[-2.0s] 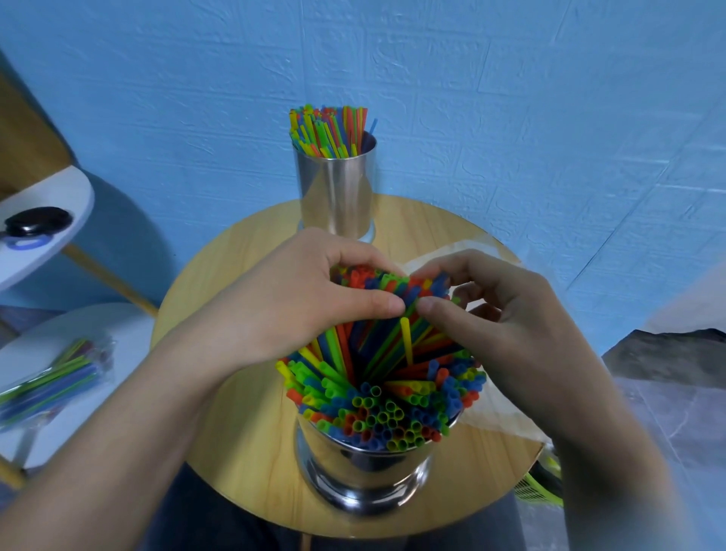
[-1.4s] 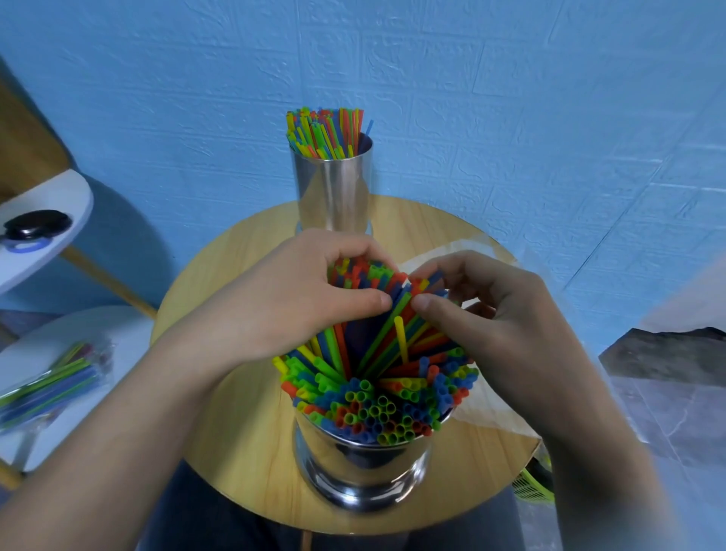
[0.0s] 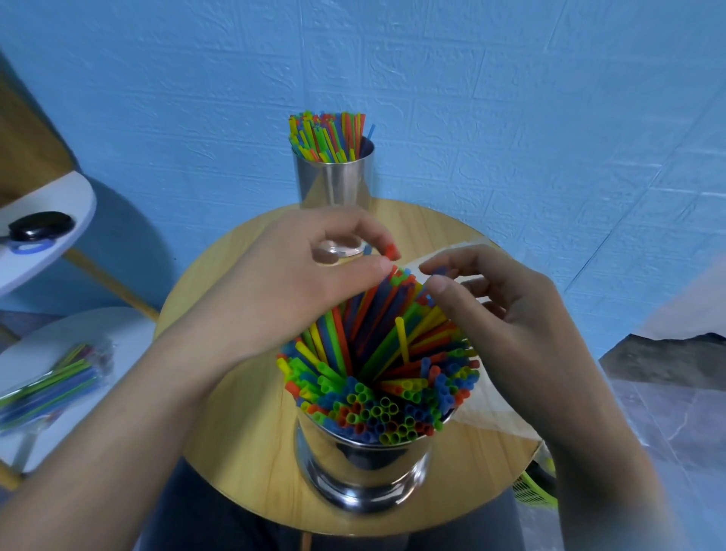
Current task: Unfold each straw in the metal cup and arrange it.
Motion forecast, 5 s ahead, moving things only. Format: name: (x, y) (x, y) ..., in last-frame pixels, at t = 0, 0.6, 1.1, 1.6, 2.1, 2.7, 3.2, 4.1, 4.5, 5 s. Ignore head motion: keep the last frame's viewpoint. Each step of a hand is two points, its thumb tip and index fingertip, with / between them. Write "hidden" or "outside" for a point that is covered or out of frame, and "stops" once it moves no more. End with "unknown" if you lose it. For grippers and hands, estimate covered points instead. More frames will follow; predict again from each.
red straw: (370, 295) (330, 221) (480, 241) (451, 280) hidden hidden hidden hidden hidden hidden
blue straw: hidden hidden hidden hidden (364, 266) (336, 226) (514, 273) hidden hidden hidden
pair of blue and red straws: hidden hidden hidden hidden hidden hidden hidden (357, 287) (322, 233) (338, 234)
green straw: hidden hidden hidden hidden hidden hidden hidden hidden (383, 313) (407, 301)
left hand: (394, 263)/(401, 259) (293, 142)/(298, 114) (352, 224)/(355, 219) (384, 272)/(390, 275) (387, 225)/(390, 223) (239, 156)/(234, 140) (357, 275)/(367, 267) (384, 243)/(387, 244) (279, 121)/(295, 121) (244, 137)/(252, 141)
right hand: (432, 278)/(422, 282) (429, 289)/(414, 263) (523, 230)/(514, 237) (451, 264)/(449, 273) (429, 284)/(414, 296) (422, 290)/(423, 252) (579, 217)/(538, 259) (426, 284)/(411, 298) (437, 287)/(424, 277) (441, 264)/(420, 278)

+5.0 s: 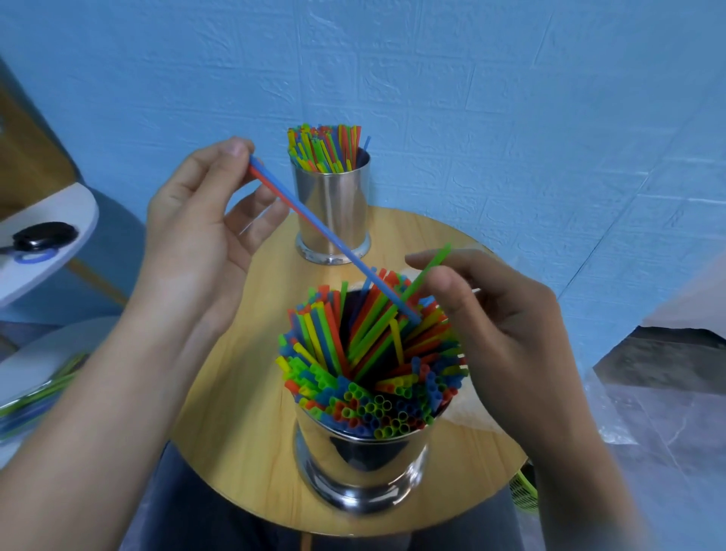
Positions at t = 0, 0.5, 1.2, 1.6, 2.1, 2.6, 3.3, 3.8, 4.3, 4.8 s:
pair of blue and red straws: (335, 241) (322, 227) (430, 240) (511, 251) (424, 311) hidden hidden hidden hidden hidden
green straw: (399, 302) (385, 334) hidden hidden hidden hidden hidden hidden hidden hidden
blue straw: hidden hidden hidden hidden hidden hidden hidden (394, 248) (431, 233) (434, 302)
left hand: (246, 150)/(253, 154) (224, 168)/(228, 176) (305, 218)/(312, 218) (370, 266)/(368, 253) (380, 293)/(392, 280) (391, 298)/(406, 268) (397, 306)/(410, 276) (401, 236)/(404, 230) (339, 213)/(343, 218) (394, 304)/(399, 277)
right hand: (431, 268)/(411, 281) (422, 292)/(425, 299) (510, 240)/(516, 232) (591, 225)/(548, 242) (426, 283)/(429, 286) (423, 296)/(420, 275) (426, 279)/(416, 288) (438, 276)/(437, 258) (493, 254)/(479, 243) (444, 268)/(434, 292)

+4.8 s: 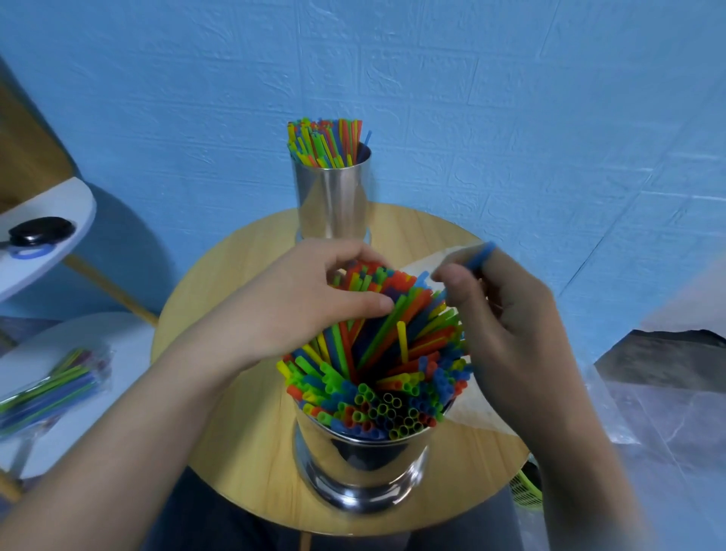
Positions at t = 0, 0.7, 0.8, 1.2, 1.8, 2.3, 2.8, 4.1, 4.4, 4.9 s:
small bunch of blue straws: hidden hidden hidden hidden (398, 281) (419, 278) (428, 277) (483, 293) (434, 312) (406, 337)
left hand: (395, 301)/(400, 275) (400, 300)/(417, 268) (403, 301)/(416, 271) (399, 298)/(410, 287) (410, 285)/(398, 283) (419, 279)/(424, 271) (437, 289)/(441, 281) (359, 253)/(376, 264) (369, 269)/(377, 272) (370, 228)/(373, 224)
right hand: (447, 266)/(437, 290) (434, 291)/(409, 287) (431, 293)/(409, 289) (413, 294)/(412, 298) (421, 284)/(414, 287) (421, 282)/(426, 280) (427, 282)/(435, 283) (542, 227)/(499, 278) (430, 276)/(453, 272) (415, 299)/(418, 302)

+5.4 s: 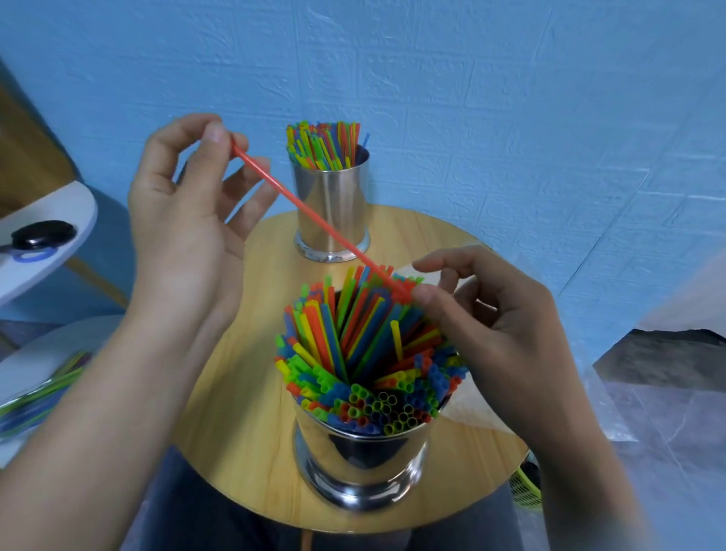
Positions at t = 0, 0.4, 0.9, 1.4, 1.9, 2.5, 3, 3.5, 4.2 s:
red straw: (320, 222) (472, 235) (436, 299) hidden hidden hidden hidden hidden hidden
small bunch of green straws: hidden hidden hidden hidden hidden (413, 278) (422, 284) (426, 273) (434, 229)
left hand: (222, 133)/(219, 131) (331, 219)/(331, 223) (364, 290)/(374, 271) (367, 296)/(384, 275) (386, 298)/(391, 283) (382, 299)/(398, 290) (385, 301)/(402, 288) (442, 294)/(440, 281) (350, 208)/(363, 215)
right hand: (414, 289)/(414, 276) (542, 233)/(506, 234) (434, 275)/(426, 275) (434, 281)/(405, 273) (428, 289)/(404, 288) (422, 285)/(412, 294) (418, 294)/(417, 298) (434, 278)/(440, 266) (494, 255)/(472, 234)

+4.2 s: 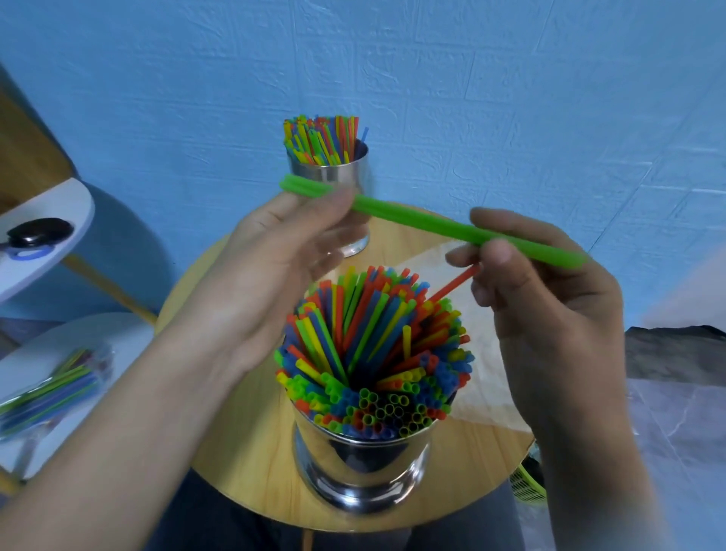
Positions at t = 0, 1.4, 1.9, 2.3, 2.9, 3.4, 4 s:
small bunch of green straws: (433, 224) (392, 329) (384, 337) stops
blue straw: hidden hidden hidden hidden (326, 222) (517, 239) (475, 269)
left hand: (347, 203)/(360, 210) (391, 300)/(401, 275) (384, 275)/(397, 274) (385, 280)/(378, 261) (304, 141)/(318, 115) (357, 215)/(361, 211) (381, 279)/(395, 271)
right hand: (496, 251)/(473, 229) (432, 276)/(408, 277) (430, 281)/(405, 285) (431, 279)/(409, 283) (442, 281)/(417, 268) (536, 235)/(507, 234) (462, 261)/(447, 276)

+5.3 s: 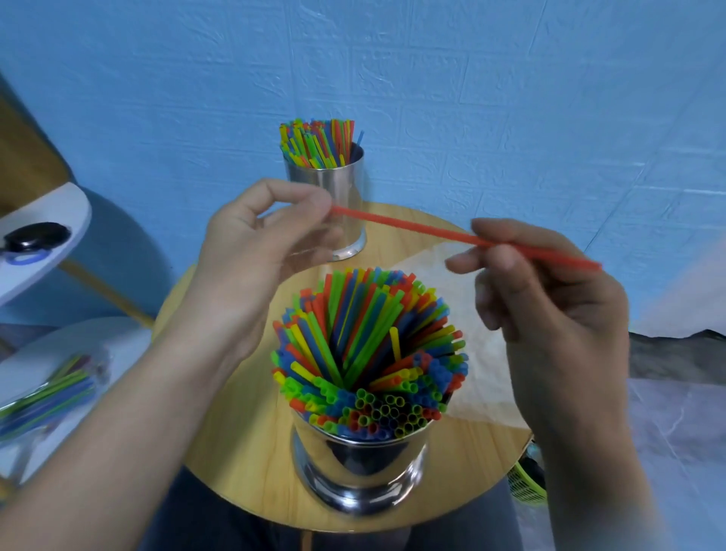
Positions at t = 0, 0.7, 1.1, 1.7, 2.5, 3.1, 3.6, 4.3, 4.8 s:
red straw: (465, 239) (447, 292) (468, 276) (426, 314) hidden hidden hidden hidden hidden
yellow straw: hidden hidden hidden hidden hidden (369, 262) (515, 240) (417, 323) (417, 323)
left hand: (326, 201)/(324, 204) (369, 277)/(366, 268) (368, 255)/(362, 253) (370, 278)/(372, 262) (390, 282)/(393, 286) (271, 147)/(274, 147) (352, 219)/(350, 227) (411, 300)/(416, 279) (411, 303)/(418, 292)
right hand: (501, 250)/(477, 234) (438, 277)/(447, 269) (476, 253)/(442, 271) (457, 269)/(433, 260) (424, 293)/(431, 304) (432, 309)/(429, 254) (561, 233)/(530, 242) (447, 276)/(426, 269) (422, 292)/(416, 299)

